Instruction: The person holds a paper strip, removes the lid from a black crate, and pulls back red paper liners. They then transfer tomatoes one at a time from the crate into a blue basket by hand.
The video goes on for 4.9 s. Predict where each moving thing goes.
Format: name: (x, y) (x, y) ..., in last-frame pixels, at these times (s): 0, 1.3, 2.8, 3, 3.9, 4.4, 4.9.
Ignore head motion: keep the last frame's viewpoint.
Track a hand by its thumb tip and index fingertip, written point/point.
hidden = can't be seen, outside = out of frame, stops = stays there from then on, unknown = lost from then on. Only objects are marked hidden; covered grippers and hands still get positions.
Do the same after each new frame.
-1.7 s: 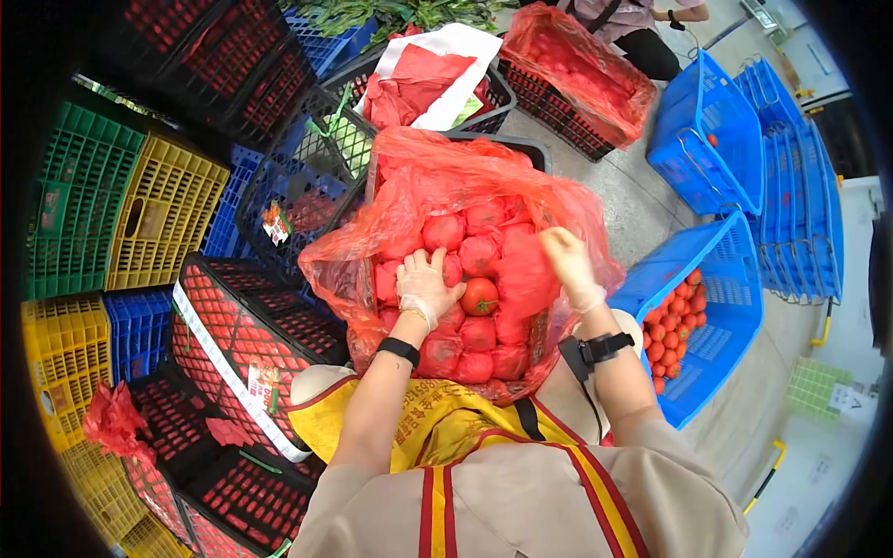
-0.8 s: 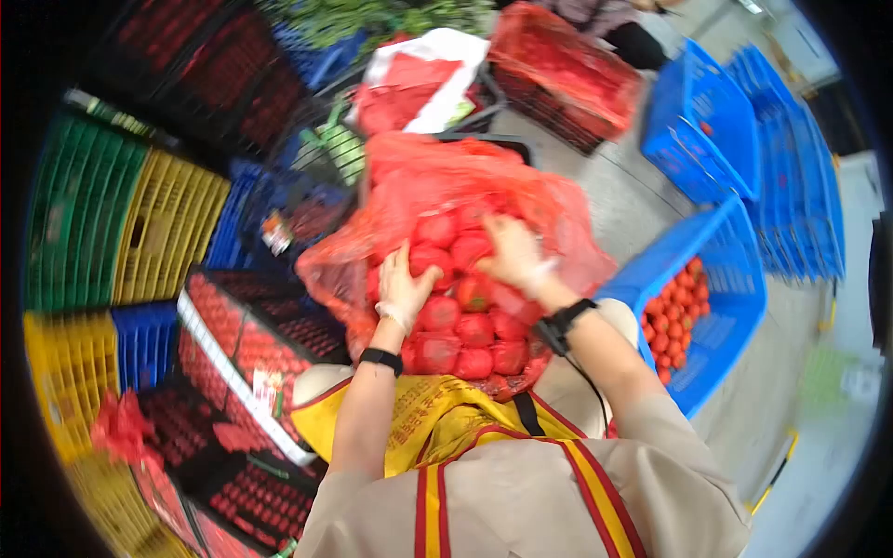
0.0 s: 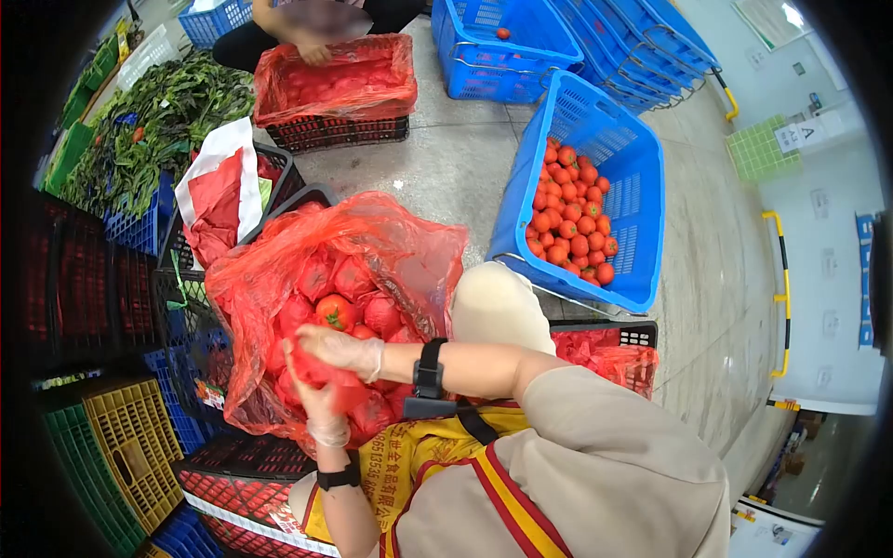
bunch of red paper wrappers: (324, 371) (319, 391) (351, 384) (357, 388) (319, 368) (254, 411) (283, 396)
large tomato with green stem: hidden (365, 365) (294, 333) stops
left hand: (333, 370)/(294, 341) (300, 374)/(295, 361) (342, 396)/(329, 358) (355, 402)/(338, 360) (317, 377)/(311, 366) (218, 413)/(220, 397) (251, 393)/(249, 379)
right hand: (299, 350)/(299, 348) (377, 380)/(356, 348) (363, 379)/(353, 351) (385, 392)/(373, 366) (314, 322)/(307, 312) (410, 363)/(391, 354) (383, 368)/(375, 360)

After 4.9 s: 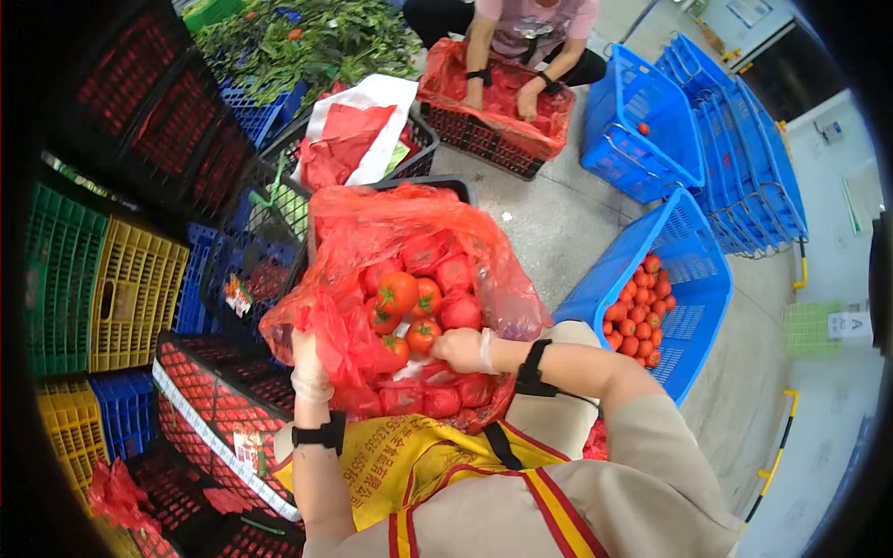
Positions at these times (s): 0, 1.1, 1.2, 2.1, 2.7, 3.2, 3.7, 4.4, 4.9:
bunch of red paper wrappers: (346, 339) (367, 344) (381, 356) (354, 352) (395, 351) (305, 354) (339, 362) (255, 373) (279, 366)
left hand: (317, 319)/(321, 305) (368, 333)/(363, 311) (385, 341)/(378, 306) (334, 327)/(340, 309) (390, 340)/(384, 307) (255, 351)/(289, 340) (285, 364)/(311, 349) (224, 380)/(237, 363) (244, 372)/(249, 355)
right hand: (445, 363)/(441, 353) (449, 315)/(440, 306) (443, 301)/(435, 296) (443, 312)/(436, 287) (428, 287)/(412, 284) (394, 310)/(377, 277) (378, 344)/(350, 325) (402, 276)/(402, 269) (344, 299)/(335, 291)

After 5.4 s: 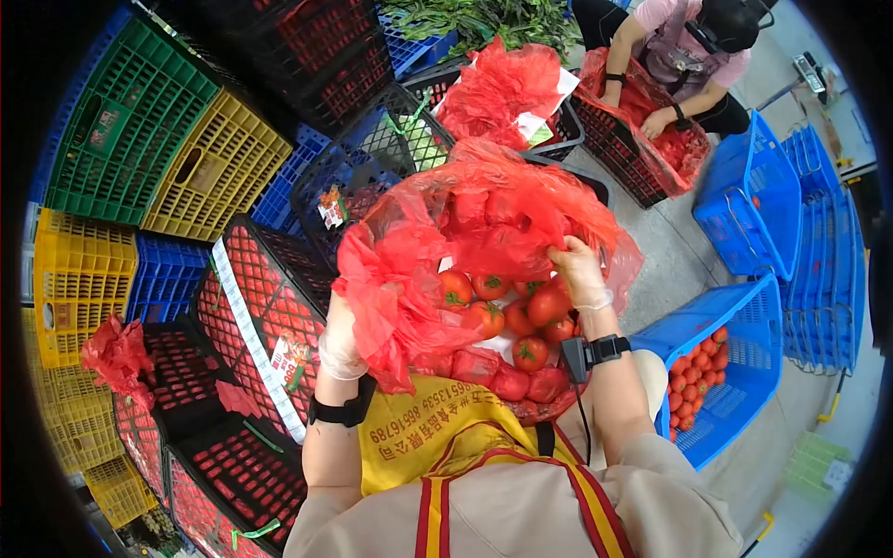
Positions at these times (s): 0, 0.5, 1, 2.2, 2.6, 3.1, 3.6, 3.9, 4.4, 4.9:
bunch of red paper wrappers: (395, 293) (470, 356) (483, 377) (499, 369) (505, 367) (512, 345) (497, 365) (496, 362) (509, 354) (495, 372)
left hand: (392, 288)/(382, 258) (480, 355)/(480, 321) (508, 374)/(499, 355) (514, 373)/(508, 346) (511, 371)/(506, 345) (518, 350)/(503, 278) (507, 357)/(501, 320) (508, 355)/(502, 313) (511, 356)/(512, 316) (501, 373)/(501, 336)
right hand: (549, 249)/(548, 235) (506, 309)/(498, 304) (501, 252)/(500, 229) (545, 249)/(535, 217) (547, 251)/(543, 235) (538, 307)/(523, 305) (573, 242)/(565, 225) (585, 242)/(579, 237) (542, 276)/(535, 270) (535, 228)/(534, 199)

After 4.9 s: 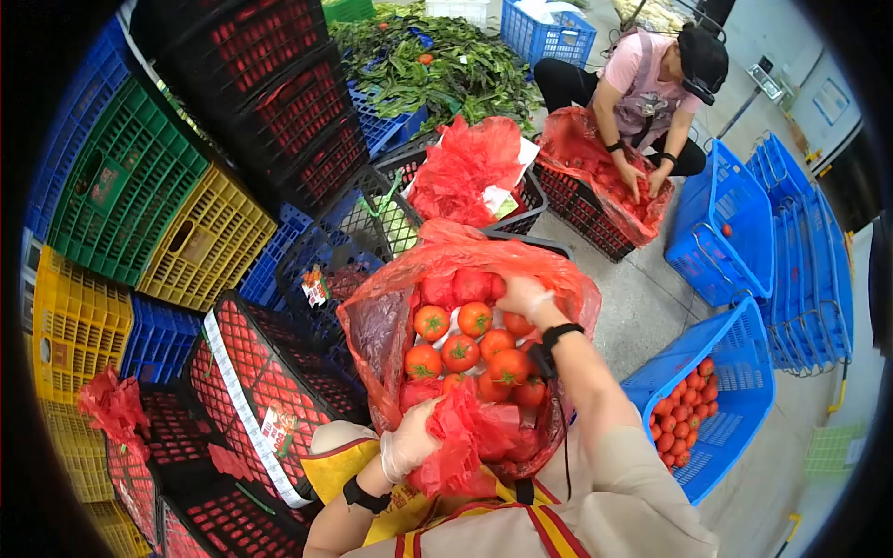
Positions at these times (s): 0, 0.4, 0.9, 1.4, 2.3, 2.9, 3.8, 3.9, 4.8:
bunch of red paper wrappers: (463, 435) (477, 431) (469, 403) (462, 404) (452, 403) (465, 401) (466, 395) (464, 394) (453, 411)
left hand: (468, 436)/(467, 403) (477, 421)/(475, 383) (466, 393)/(438, 329) (451, 384)/(447, 349) (449, 382)/(442, 354) (451, 383)/(446, 346) (465, 376)/(450, 336) (466, 380)/(456, 342) (444, 388)/(440, 382)
right hand: (501, 300)/(498, 273) (514, 299)/(514, 277) (520, 291)/(517, 288) (483, 298)/(482, 291) (467, 296)/(465, 262) (500, 287)/(501, 277) (505, 322)/(504, 302) (508, 332)/(510, 309) (426, 311)/(420, 281)

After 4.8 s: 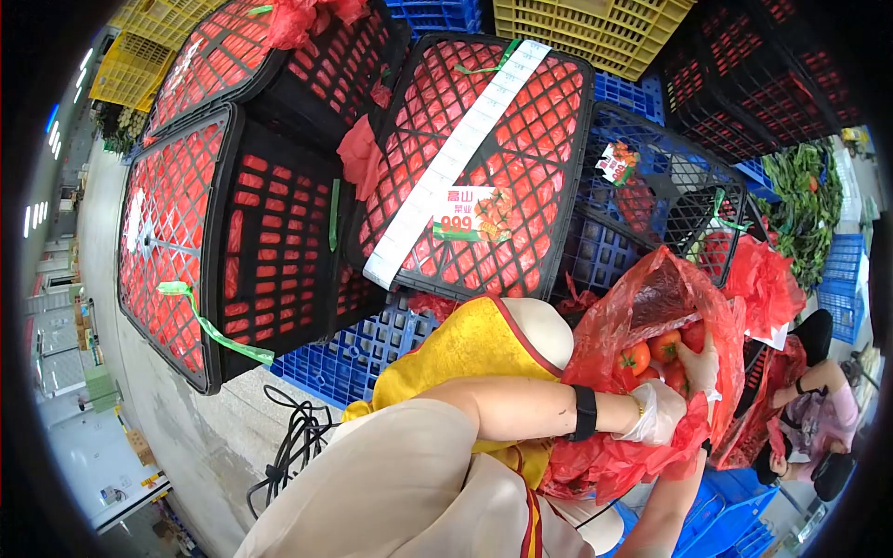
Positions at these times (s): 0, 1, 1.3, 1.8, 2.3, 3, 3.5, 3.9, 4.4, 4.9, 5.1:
bunch of red paper wrappers: (635, 449) (639, 444) (640, 444) (638, 446) (642, 455) (616, 466) (631, 459) (638, 453) (632, 460) (631, 454) (639, 456)
left hand: (658, 435)/(657, 424) (666, 426)/(664, 413) (665, 428)/(665, 411) (662, 430)/(665, 414) (656, 446)/(667, 424) (641, 461)/(650, 435) stops
right hand: (682, 345)/(702, 323) (694, 360)/(702, 344) (697, 364)/(705, 352) (697, 381)/(707, 372) (730, 401)/(736, 394) (704, 388)/(719, 387) (705, 364)/(710, 352) (702, 349)/(702, 343) (697, 408)/(716, 393) (691, 405)/(705, 390) (706, 413)/(717, 399)

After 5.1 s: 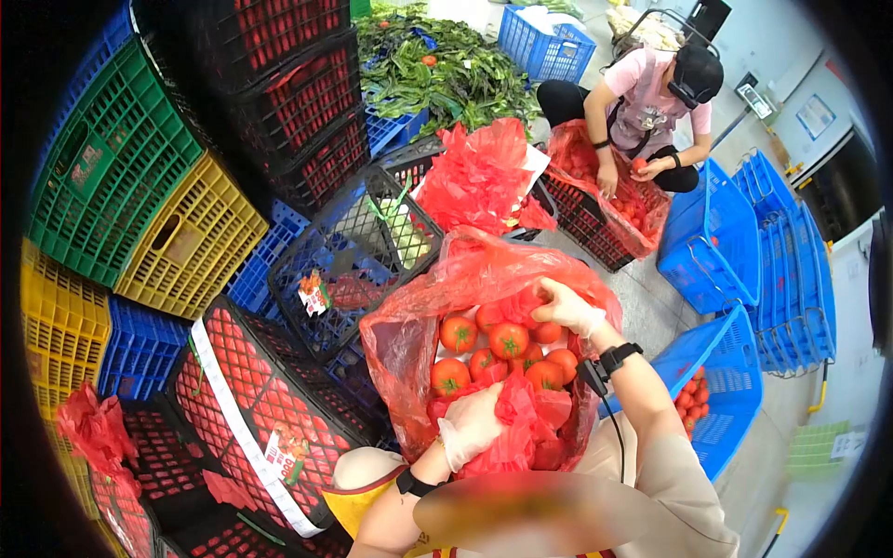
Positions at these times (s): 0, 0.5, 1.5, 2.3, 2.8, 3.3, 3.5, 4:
bunch of red paper wrappers: (516, 423) (515, 430) (509, 439) (496, 432) (507, 414) (511, 429) stops
red plastic liner bag: (488, 342) (488, 342) (488, 342) (496, 325) (499, 336) stops
left hand: (523, 418)/(506, 391) (521, 417)/(507, 393) (518, 421)/(502, 393) (504, 414)/(489, 385) (508, 417)/(500, 363) (513, 422)/(499, 388) (510, 423)/(497, 386) (516, 424)/(501, 395)
right hand: (532, 314)/(527, 292) (541, 329)/(534, 300) (512, 292)/(505, 280) (488, 279)/(470, 257) (540, 294)/(536, 275) (576, 323)/(562, 294) (572, 321)/(560, 293) (557, 306)/(552, 277)

